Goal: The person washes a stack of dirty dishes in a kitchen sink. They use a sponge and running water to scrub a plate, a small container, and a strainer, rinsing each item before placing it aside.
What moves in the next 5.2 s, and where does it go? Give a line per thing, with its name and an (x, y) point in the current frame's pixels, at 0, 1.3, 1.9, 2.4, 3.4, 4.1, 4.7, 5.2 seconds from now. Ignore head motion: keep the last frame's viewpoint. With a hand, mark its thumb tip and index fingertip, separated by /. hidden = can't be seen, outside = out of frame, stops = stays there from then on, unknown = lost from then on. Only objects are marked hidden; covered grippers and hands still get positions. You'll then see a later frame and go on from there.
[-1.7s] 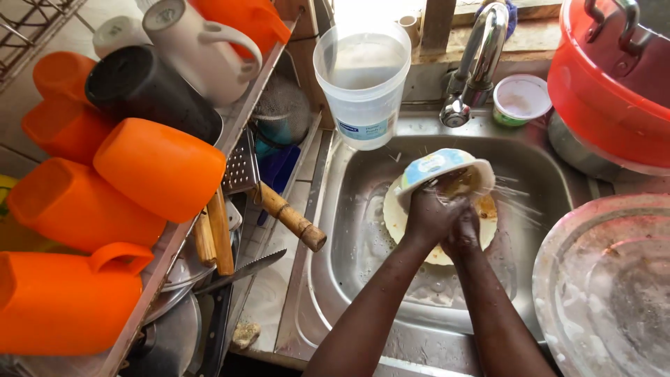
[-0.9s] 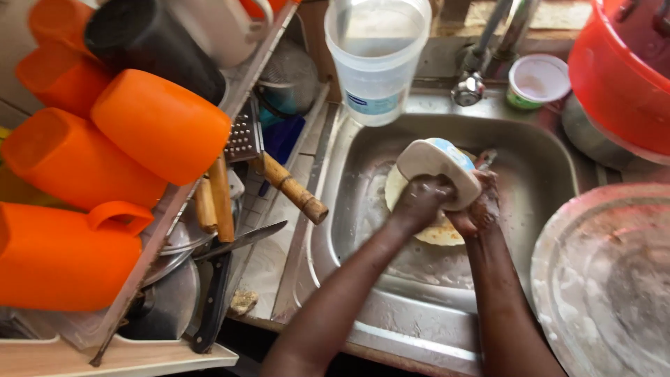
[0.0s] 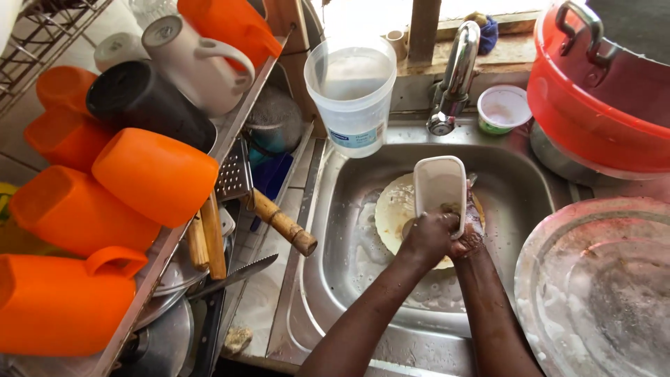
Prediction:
small white plastic tub with blue label: (440, 194) (440, 188) (426, 197) (427, 193) (422, 194) (424, 203) (424, 182) (421, 209)
left hand: (461, 231)/(451, 228) (454, 208)/(455, 212) (436, 211)/(435, 209) (432, 206)/(433, 199) (433, 194)/(439, 198) (428, 210)/(428, 204) (463, 200)/(439, 187) (421, 224)/(414, 231)
right hand: (439, 173)/(433, 176) (458, 182)/(434, 187) (445, 178)/(430, 182) (442, 171)/(423, 178) (432, 212)/(440, 187) (439, 184)/(430, 169) (456, 176)/(413, 182) (440, 190)/(423, 199)

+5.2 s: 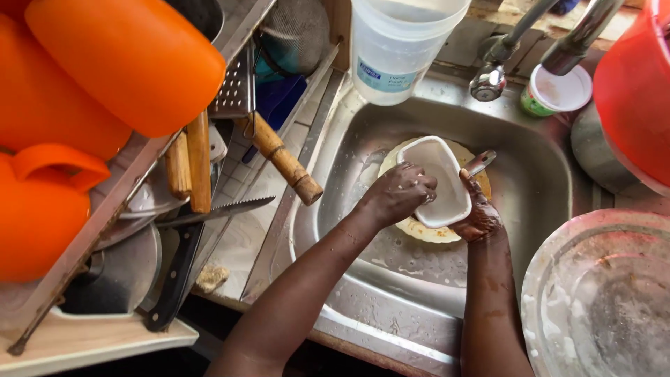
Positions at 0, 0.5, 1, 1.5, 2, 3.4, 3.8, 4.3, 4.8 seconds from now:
small white plastic tub with blue label: (435, 181) (440, 171) (447, 170) (433, 173) (432, 172) (444, 166) (433, 174) (435, 171) (429, 180)
small soapy sponge: hidden hidden hidden (435, 181) hidden (447, 197) (420, 141) hidden hidden
left hand: (435, 198)/(424, 203) (458, 218)/(458, 207) (454, 199)/(459, 205) (440, 189)/(444, 183) (445, 186)/(442, 189) (448, 202)/(452, 191) (431, 146)/(424, 141) (420, 187)/(422, 192) (423, 221)/(430, 222)
right hand: (464, 165)/(439, 171) (459, 163)/(452, 151) (460, 160)/(445, 149) (452, 164)/(453, 139) (451, 167)/(451, 145) (458, 163)/(457, 140) (438, 173)/(448, 144) (433, 177)/(454, 145) (434, 187)/(448, 149)

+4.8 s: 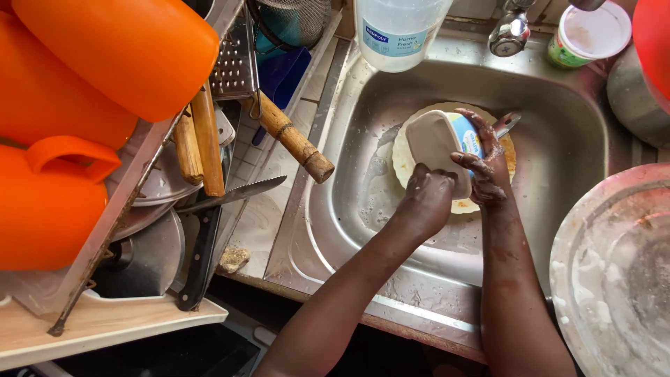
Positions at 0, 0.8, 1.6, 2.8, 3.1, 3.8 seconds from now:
small white plastic tub with blue label: (443, 149) (472, 131) (386, 145) (443, 132) (439, 148) (389, 174)
small soapy sponge: hidden hidden hidden (470, 153) (416, 107) hidden
left hand: (439, 192)/(447, 193) (500, 140)/(485, 131) (421, 181)/(403, 173) (476, 154)/(473, 138) (423, 119)/(434, 114) (382, 151)/(380, 132)
right hand: (449, 156)/(462, 113) (506, 124)/(494, 128) (446, 132)/(436, 130) (456, 143)/(456, 145) (470, 125)/(461, 127) (390, 164)/(385, 167)

